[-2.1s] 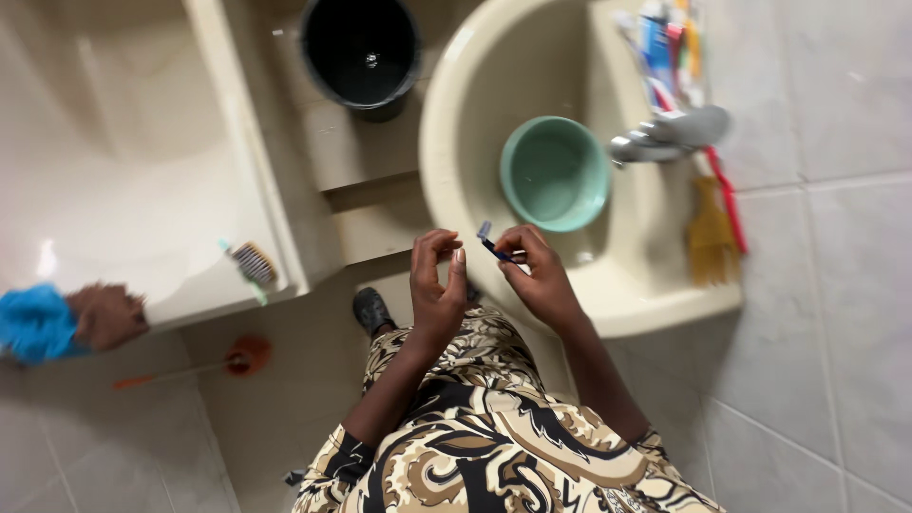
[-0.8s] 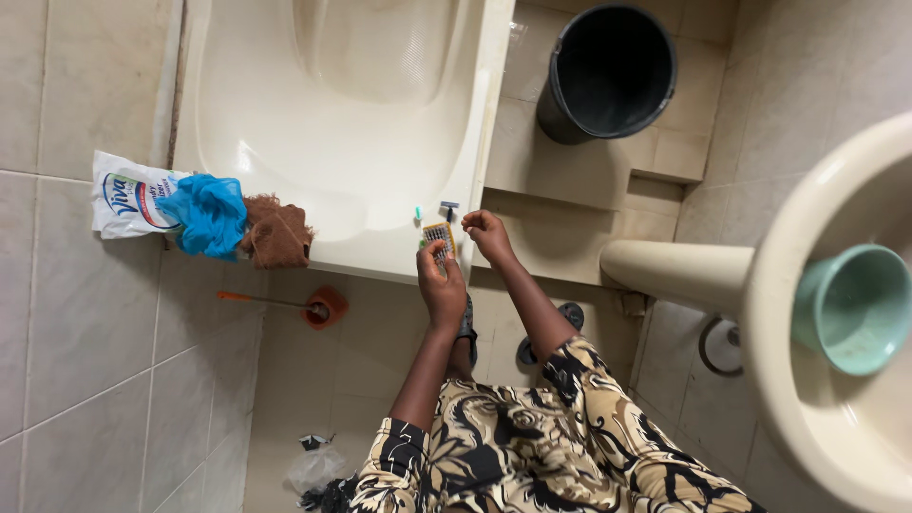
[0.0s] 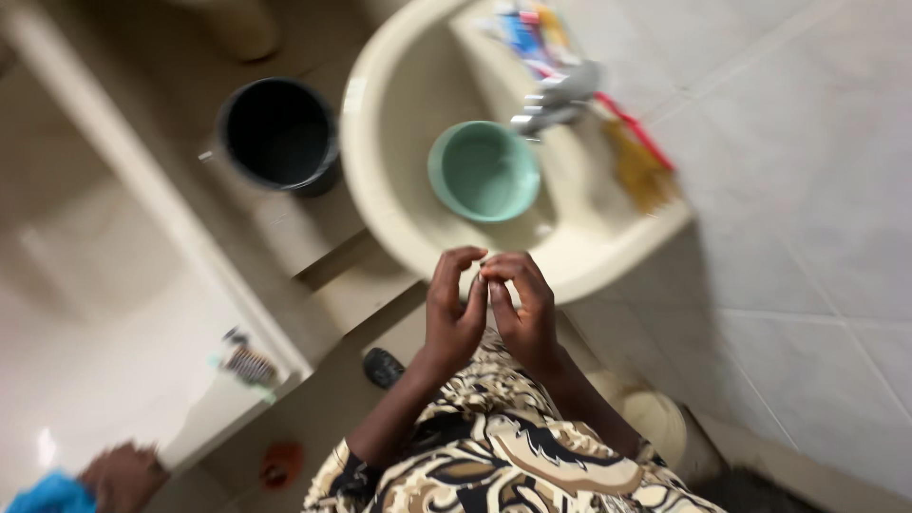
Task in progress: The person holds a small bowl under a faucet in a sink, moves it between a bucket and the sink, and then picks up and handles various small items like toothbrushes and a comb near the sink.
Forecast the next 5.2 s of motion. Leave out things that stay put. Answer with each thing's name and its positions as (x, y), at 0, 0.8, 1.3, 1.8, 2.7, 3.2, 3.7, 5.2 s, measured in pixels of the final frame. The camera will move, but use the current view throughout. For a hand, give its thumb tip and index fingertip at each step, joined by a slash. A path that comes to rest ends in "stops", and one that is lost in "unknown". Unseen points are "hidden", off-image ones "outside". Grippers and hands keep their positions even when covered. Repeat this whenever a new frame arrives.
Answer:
yellow afro comb: (637, 165) (636, 199) (634, 211) (537, 199) (215, 389) (229, 365) (224, 378) (224, 378)
red toothbrush: (634, 130) (634, 130) (634, 130) (634, 130) hidden hidden hidden (644, 162)
left hand: (481, 276)/(483, 254) (624, 226)/(610, 188) (625, 221)/(610, 202) (528, 225)/(524, 223) (203, 399)/(206, 391) (222, 373)/(214, 373) (257, 365)/(248, 358) (639, 174)/(652, 155)
right hand: (496, 285)/(488, 272) (627, 241)/(666, 211) (640, 252)/(653, 227) (570, 234)/(566, 222) (258, 351)/(258, 345) (269, 342)/(268, 341) (254, 356)/(252, 350) (640, 212)/(652, 176)

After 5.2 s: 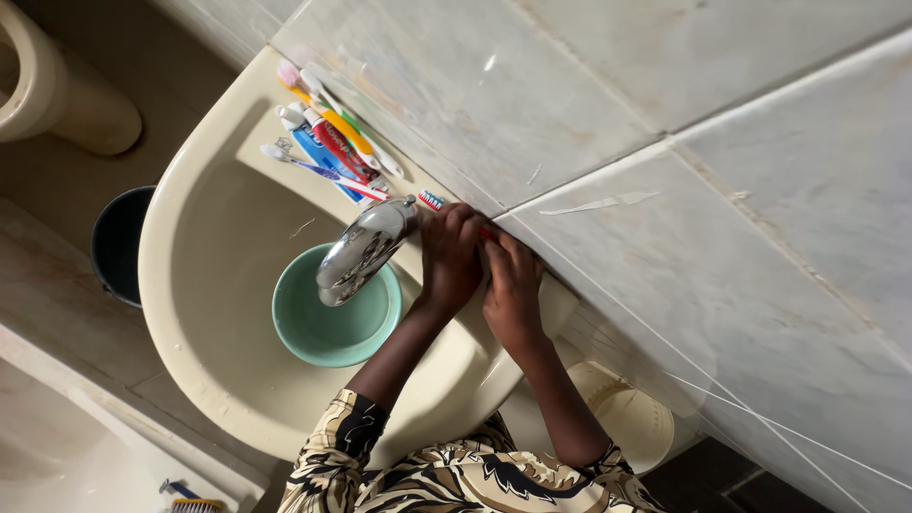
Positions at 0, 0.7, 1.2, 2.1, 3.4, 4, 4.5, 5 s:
red toothbrush: (476, 225) (295, 394) outside (237, 505) hidden hidden hidden outside
blue and white toothbrush: (322, 171) (322, 171) (322, 171) (322, 171) (322, 171) (365, 259) (299, 276) (140, 397)
left hand: (477, 238)/(478, 218) (314, 406)/(304, 398) outside (241, 503)/(237, 501) (265, 370)/(242, 350) (354, 269)/(365, 243) (295, 293)/(308, 270) (127, 433)/(92, 425)
right hand: (497, 274)/(487, 239) (349, 390)/(341, 372) outside/(211, 506) (258, 498)/(257, 482) (270, 378)/(258, 369) (377, 307)/(378, 273) (328, 291)/(313, 266) (161, 413)/(160, 404)

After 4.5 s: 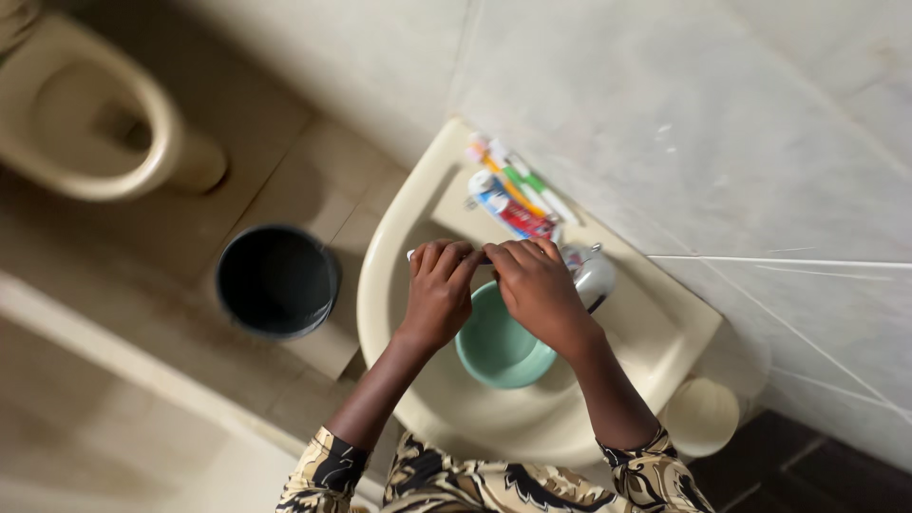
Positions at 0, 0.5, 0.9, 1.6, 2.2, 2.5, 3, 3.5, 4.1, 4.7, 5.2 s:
blue and white toothbrush: (475, 258) (240, 408) (274, 458) (297, 476) (289, 497) stops
red toothpaste tube: (519, 215) (519, 215) (519, 215) (519, 215) (519, 215) (519, 215) (519, 215) (554, 210) (555, 227) (356, 320) (308, 444)
left hand: (459, 275)/(480, 254) (287, 401)/(258, 392) (299, 450)/(290, 450) (314, 480)/(309, 472) (304, 487)/(296, 484) outside/(258, 502) (391, 365)/(380, 344) (538, 238)/(538, 207) (537, 228)/(541, 220) (315, 343)/(279, 324) (291, 463)/(297, 456)
right hand: (499, 274)/(487, 250) (308, 385)/(305, 376) (318, 432)/(318, 426) (319, 466)/(317, 458) (299, 500)/(295, 494) (266, 506)/(253, 506) (407, 360)/(395, 359) (600, 235)/(602, 226) (608, 228)/(615, 212) (372, 326)/(372, 319) (323, 434)/(320, 421)

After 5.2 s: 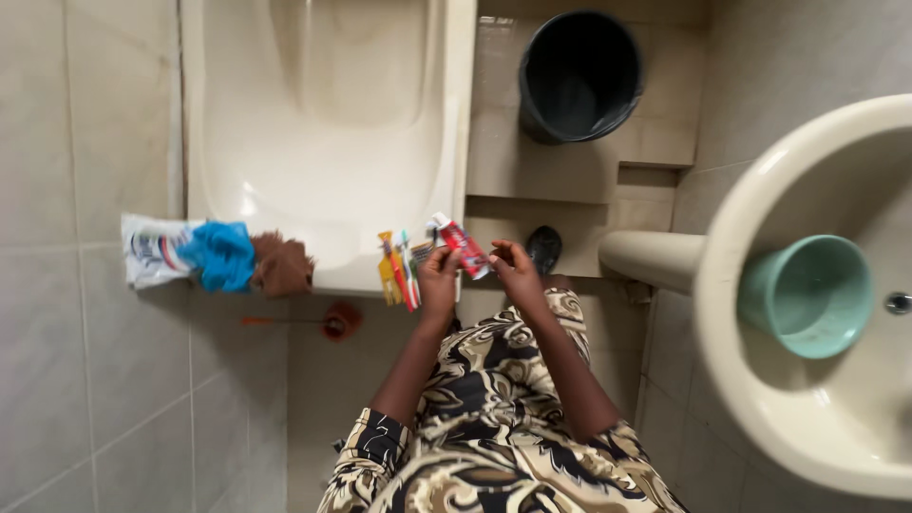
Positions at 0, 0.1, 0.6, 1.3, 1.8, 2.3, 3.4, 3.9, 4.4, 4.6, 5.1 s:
red toothpaste tube: (462, 247) (426, 251) (382, 263) (367, 276) stops
blue Oral-B toothpaste tube: outside outside outside outside outside outside (713, 276) (399, 247) (334, 270) (343, 263) (351, 284)
left hand: (459, 249)/(464, 249) (421, 249)/(427, 254) (375, 269)/(376, 263) (548, 290)/(545, 270) (880, 360)/(905, 348) outside (712, 242)/(710, 207) (391, 250)/(386, 246) (326, 261)/(318, 258) (335, 253)/(327, 250) (351, 258)/(349, 254)
right hand: (493, 257)/(493, 244) (468, 252)/(473, 241) (421, 272)/(424, 259) (563, 285)/(569, 271) (895, 366)/outside (871, 337)/outside (722, 275)/(720, 264) (409, 245)/(411, 239) (375, 260)/(381, 247) (377, 263)/(381, 249) (381, 264)/(386, 246)

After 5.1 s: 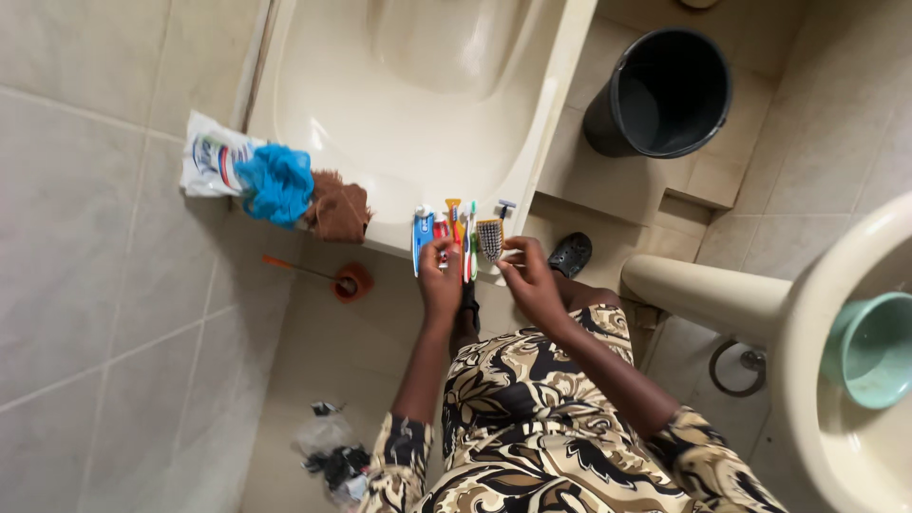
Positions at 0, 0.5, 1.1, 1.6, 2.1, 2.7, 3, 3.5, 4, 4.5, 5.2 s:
orange toothbrush with pink bristles: outside outside outside outside outside (728, 270) (577, 258) (474, 259) (474, 262) (464, 252) (464, 252)
left hand: (454, 248)/(451, 243) (776, 332)/(767, 292) outside outside outside (752, 303)/(767, 286) (585, 282)/(585, 266) (472, 282)/(467, 267) (471, 277)/(465, 266) (753, 327)/(759, 302) outside
right hand: (500, 264)/(506, 247) (798, 345)/(813, 328) outside outside outside (739, 289)/(755, 270) (577, 266)/(586, 252) (476, 272)/(484, 256) (487, 272)/(488, 255) (780, 341)/(777, 321) outside

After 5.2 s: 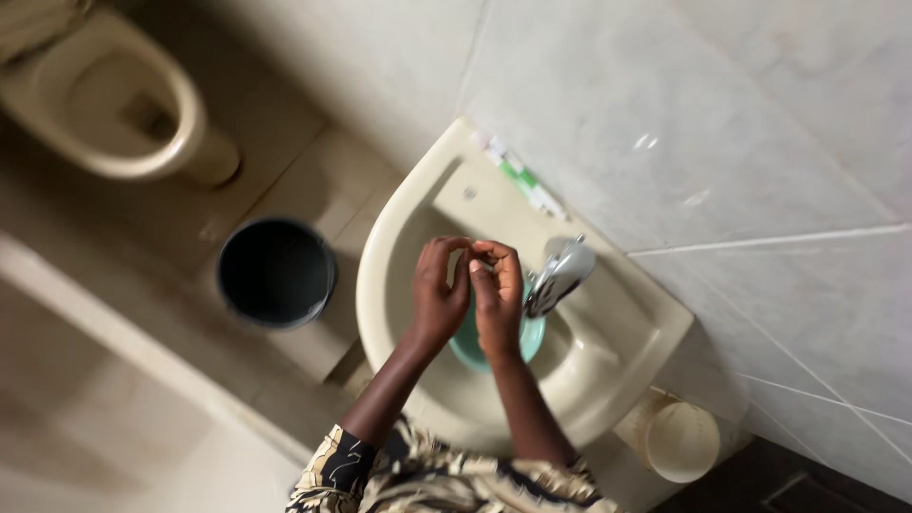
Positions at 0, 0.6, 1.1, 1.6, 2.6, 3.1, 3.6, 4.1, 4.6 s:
white-green toothbrush with pink bristles: (512, 174) (533, 206) (512, 209) (262, 354) outside outside outside hidden hidden
left hand: (465, 259)/(465, 244) (526, 224)/(546, 204) (507, 235)/(528, 232) (297, 373)/(305, 360) outside outside outside/(155, 512) (298, 385)/(273, 373) (482, 252)/(492, 237)
right hand: (470, 263)/(472, 246) (537, 257)/(555, 231) (531, 262)/(539, 236) (312, 361)/(302, 340) outside/(276, 509) outside outside/(172, 509) (309, 372)/(299, 367) (514, 255)/(516, 244)

